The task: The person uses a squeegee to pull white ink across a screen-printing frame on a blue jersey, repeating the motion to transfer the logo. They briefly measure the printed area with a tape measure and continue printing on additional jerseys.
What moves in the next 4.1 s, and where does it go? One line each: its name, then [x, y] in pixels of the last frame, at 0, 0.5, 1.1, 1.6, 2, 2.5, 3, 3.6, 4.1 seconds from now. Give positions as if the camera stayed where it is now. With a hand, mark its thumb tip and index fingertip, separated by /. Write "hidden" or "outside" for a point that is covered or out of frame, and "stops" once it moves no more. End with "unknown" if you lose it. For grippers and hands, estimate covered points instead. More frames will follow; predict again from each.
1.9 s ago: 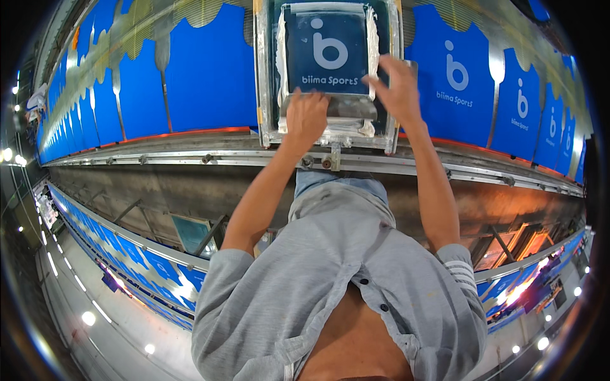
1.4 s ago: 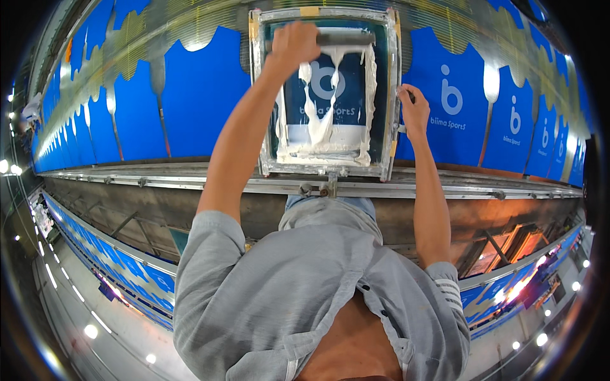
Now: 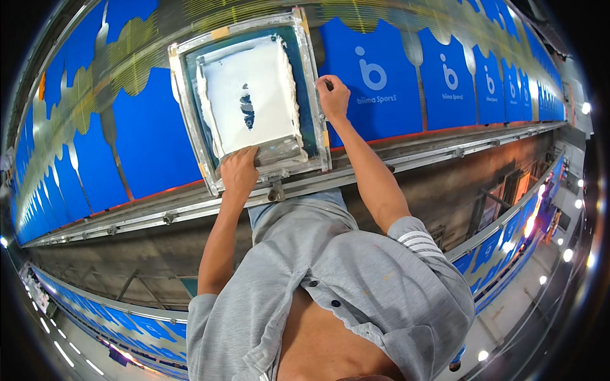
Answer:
metal screen-printing frame: [250, 100] [254, 104] [254, 104] [254, 104] [255, 102] [260, 104] [233, 102] [165, 130] [160, 133]
metal-handled squeegee: [263, 155] [260, 107] [252, 90] [259, 139] [258, 123] [253, 93] [232, 166] [168, 182] [157, 141]
left hand: [249, 162]/[255, 151] [243, 115]/[244, 113] [229, 96]/[236, 90] [245, 145]/[250, 132] [241, 127]/[246, 119] [239, 98]/[247, 90] [221, 173]/[225, 161] [156, 187]/[161, 177] [146, 149]/[151, 142]
right hand: [320, 80]/[322, 80] [275, 100]/[276, 91] [276, 85]/[273, 83] [280, 133]/[286, 116] [320, 80]/[327, 78] [324, 80]/[330, 79] [293, 77]/[296, 76] [203, 107]/[209, 108] [166, 138]/[166, 127]

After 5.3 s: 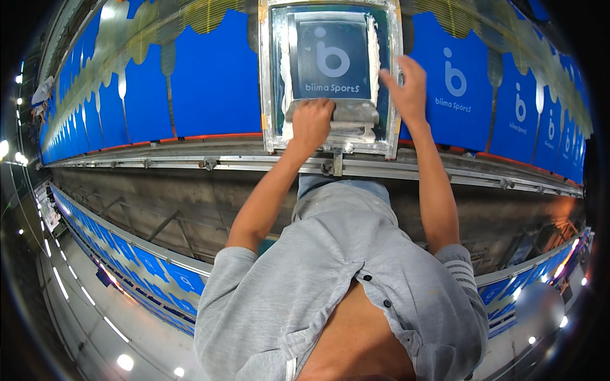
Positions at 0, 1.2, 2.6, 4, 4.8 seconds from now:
metal screen-printing frame: [332, 72] [335, 67] [231, 78] [241, 78] [242, 74]
metal-handled squeegee: [333, 111] [327, 123] [229, 30] [223, 69] [226, 123]
left hand: [325, 116]/[332, 106] [320, 127]/[325, 112] [209, 43]/[213, 38] [216, 71]/[222, 64] [227, 125]/[228, 116]
right hand: [381, 76]/[397, 60] [410, 58]/[412, 61] [250, 30]/[251, 28] [296, 64]/[310, 64] [302, 46]/[306, 48]

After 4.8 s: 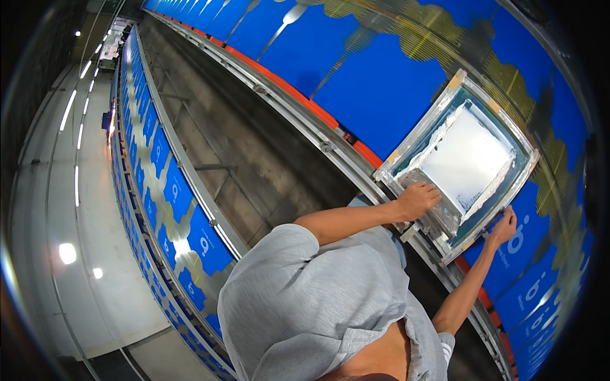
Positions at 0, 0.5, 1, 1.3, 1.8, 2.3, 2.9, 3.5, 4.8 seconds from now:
metal screen-printing frame: [457, 164] [455, 152] [453, 154] [458, 153] [462, 150] [462, 150] [452, 153] [453, 155] [383, 82]
metal-handled squeegee: [429, 199] [428, 193] [430, 189] [435, 188] [488, 117] [436, 184] [438, 178] [455, 151] [346, 108]
left hand: [429, 202]/[436, 197] [427, 194]/[430, 191] [428, 190]/[430, 188] [430, 182]/[432, 181] [469, 103]/[474, 106] [419, 166]/[429, 167] [434, 172]/[435, 171] [449, 148]/[461, 147] [340, 108]/[347, 106]
right hand: [510, 206]/[507, 206] [506, 206]/[503, 206] [504, 203]/[502, 202] [495, 191]/[496, 187] [502, 140]/[502, 136] [450, 204]/[451, 199] [496, 203]/[498, 206] [503, 202]/[504, 202] [441, 120]/[446, 123]

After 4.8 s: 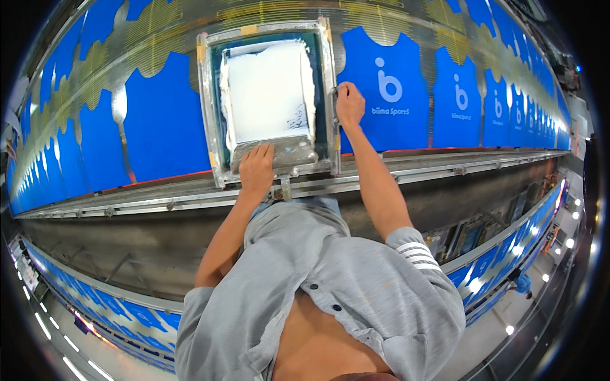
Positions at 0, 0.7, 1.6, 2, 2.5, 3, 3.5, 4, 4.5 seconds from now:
metal screen-printing frame: [269, 100] [269, 99] [269, 99] [271, 102] [271, 97] [170, 114] [174, 112] [166, 119] [166, 119]
metal-handled squeegee: [274, 154] [268, 55] [275, 145] [264, 43] [270, 158] [177, 168] [183, 152] [168, 76] [168, 125]
left hand: [269, 159]/[272, 152] [242, 62]/[248, 57] [263, 146]/[270, 137] [252, 51]/[258, 43] [265, 165]/[266, 151] [170, 177]/[173, 163] [169, 161]/[171, 155] [150, 86]/[157, 79] [151, 132]/[157, 123]
right hand: [343, 86]/[346, 84] [296, 54]/[292, 52] [337, 85]/[349, 78] [341, 87]/[345, 87] [346, 75]/[348, 78] [233, 92]/[235, 92] [225, 91]/[231, 92] [187, 75]/[186, 69] [190, 122]/[184, 117]

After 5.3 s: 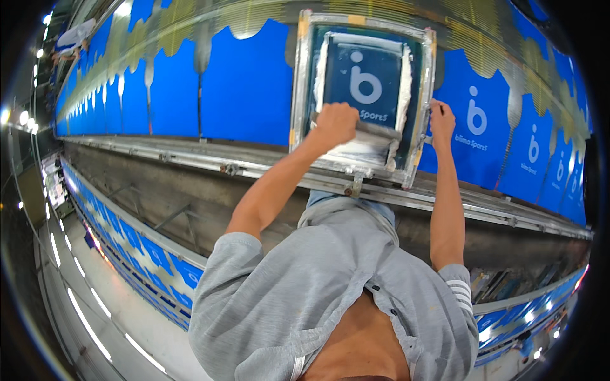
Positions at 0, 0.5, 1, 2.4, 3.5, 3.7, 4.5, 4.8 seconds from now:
metal screen-printing frame: [363, 95] [363, 97] [328, 81] [257, 88] [257, 88] [268, 84] [269, 84] [263, 77]
metal-handled squeegee: [356, 127] [360, 76] [320, 145] [252, 65] [246, 125] [250, 126] [246, 138] [244, 135]
left hand: [345, 124]/[353, 119] [348, 79]/[359, 71] [301, 148]/[313, 136] [235, 68]/[241, 66] [238, 126]/[247, 117] [239, 127]/[247, 123] [239, 142]/[242, 129] [239, 141]/[242, 129]
right hand: [430, 101]/[433, 102] [431, 101]/[434, 104] [405, 87]/[405, 87] [272, 67]/[271, 65] [281, 91]/[300, 76] [317, 80]/[337, 78] [325, 70]/[333, 72] [321, 66]/[327, 68]

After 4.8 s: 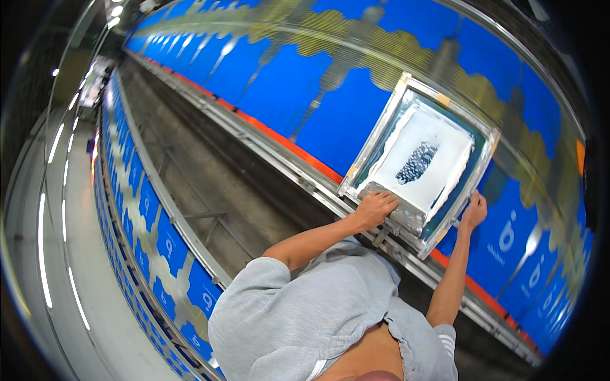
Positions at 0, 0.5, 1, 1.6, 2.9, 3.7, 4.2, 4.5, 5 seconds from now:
metal screen-printing frame: [419, 162] [416, 156] [413, 149] [411, 147] [408, 155] [400, 137] [329, 97] [329, 103] [320, 98]
metal-handled squeegee: [393, 207] [388, 203] [398, 172] [431, 116] [430, 113] [364, 184] [295, 134] [296, 134] [324, 100]
left hand: [383, 208]/[394, 200] [379, 205]/[380, 201] [382, 170]/[382, 169] [412, 107]/[413, 107] [415, 110]/[423, 110] [343, 178]/[362, 171] [280, 129]/[293, 125] [286, 127]/[297, 125] [308, 95]/[320, 94]
right hand: [474, 190]/[473, 192] [472, 192]/[471, 191] [459, 175]/[460, 173] [449, 130]/[447, 125] [461, 186]/[464, 190] [453, 162]/[453, 166] [376, 120]/[377, 121] [381, 121]/[383, 123] [340, 106]/[340, 106]

